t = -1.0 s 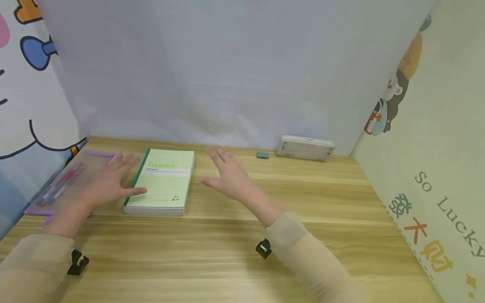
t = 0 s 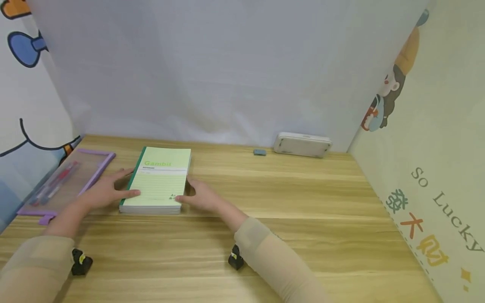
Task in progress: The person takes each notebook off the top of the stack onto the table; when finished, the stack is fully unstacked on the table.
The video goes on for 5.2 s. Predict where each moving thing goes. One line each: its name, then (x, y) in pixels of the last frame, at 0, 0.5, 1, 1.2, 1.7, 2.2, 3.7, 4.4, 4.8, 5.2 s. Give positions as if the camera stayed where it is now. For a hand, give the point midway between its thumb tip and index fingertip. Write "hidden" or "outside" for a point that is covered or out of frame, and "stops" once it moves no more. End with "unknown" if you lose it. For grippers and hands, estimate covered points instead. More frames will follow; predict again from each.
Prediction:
green Gambit notebook: (159, 176) (164, 169) (184, 161) (195, 160) (217, 172) (219, 182) stops
left hand: (141, 178) (143, 170) (160, 165) (173, 164) (196, 179) (199, 188) (160, 170) (141, 173) stops
right hand: (183, 183) (186, 180) (208, 172) (218, 169) (236, 180) (235, 190) (207, 181) (180, 183) unknown

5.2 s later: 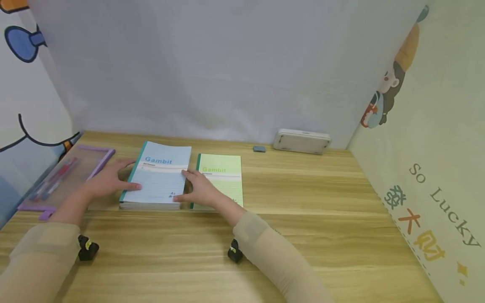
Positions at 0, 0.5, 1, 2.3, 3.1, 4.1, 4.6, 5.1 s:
blue Gambit notebook: (159, 173) (164, 168) (181, 163) (260, 161) (271, 180) stops
left hand: (143, 171) (146, 163) (161, 157) (235, 161) (249, 181) (246, 177) (223, 165) (177, 161)
right hand: (179, 182) (185, 179) (203, 174) (275, 168) (284, 185) (279, 179) (260, 165) (225, 162)

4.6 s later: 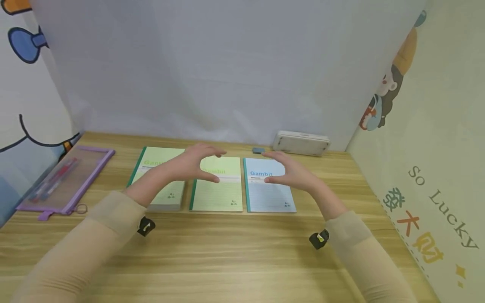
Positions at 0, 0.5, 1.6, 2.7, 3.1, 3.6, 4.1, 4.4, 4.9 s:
green Gambit notebook: (158, 176) (158, 176) (158, 176) (158, 171) (162, 169) (176, 162) (200, 151) (220, 147) (262, 148)
left hand: (222, 166) (177, 162) (140, 172) (142, 171) (144, 166) (155, 160) (177, 152) (196, 148) (236, 151)
right hand: (260, 166) (224, 163) (178, 181) (179, 182) (183, 180) (200, 170) (223, 161) (242, 159) (279, 154)

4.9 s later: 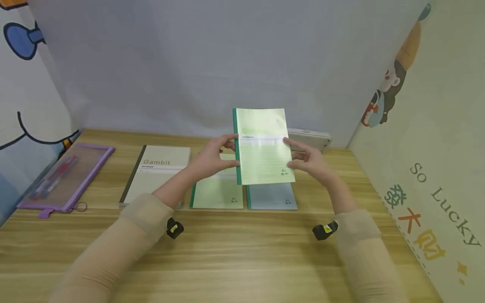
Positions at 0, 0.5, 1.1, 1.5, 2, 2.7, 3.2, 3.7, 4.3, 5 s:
green Gambit notebook: (263, 146) (297, 160) (316, 178) (317, 182) stops
left hand: (237, 149) (269, 164) (285, 188) (284, 192) (284, 194) (278, 183) (254, 169) (210, 155) (161, 157) (141, 164)
right hand: (280, 151) (310, 160) (327, 176) (327, 181) (323, 183) (317, 167) (294, 154) (259, 146) (210, 164) (184, 172)

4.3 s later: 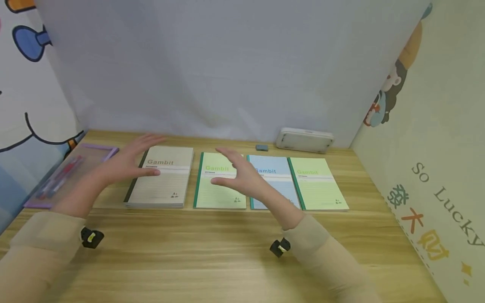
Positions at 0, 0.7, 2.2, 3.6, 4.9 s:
beige Gambit notebook: (161, 174) (161, 174) (162, 169) (160, 213) (139, 255)
left hand: (165, 156) (145, 163) (144, 157) (144, 196) (128, 235)
right hand: (213, 163) (187, 171) (187, 168) (190, 199) (172, 234)

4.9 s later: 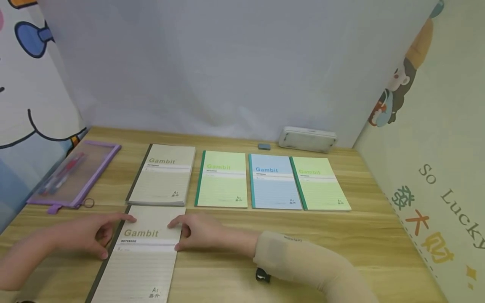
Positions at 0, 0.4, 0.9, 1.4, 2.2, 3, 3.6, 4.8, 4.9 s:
beige Gambit notebook: (163, 173) (163, 173) (163, 173) (163, 173) (165, 174) (167, 172) (177, 163) (212, 196) (215, 202)
left hand: (129, 233) (131, 212) (143, 172) (151, 164) (150, 168) (151, 157) (158, 147) (189, 177) (190, 182)
right hand: (173, 233) (177, 221) (180, 189) (182, 175) (184, 177) (186, 174) (201, 163) (237, 185) (238, 190)

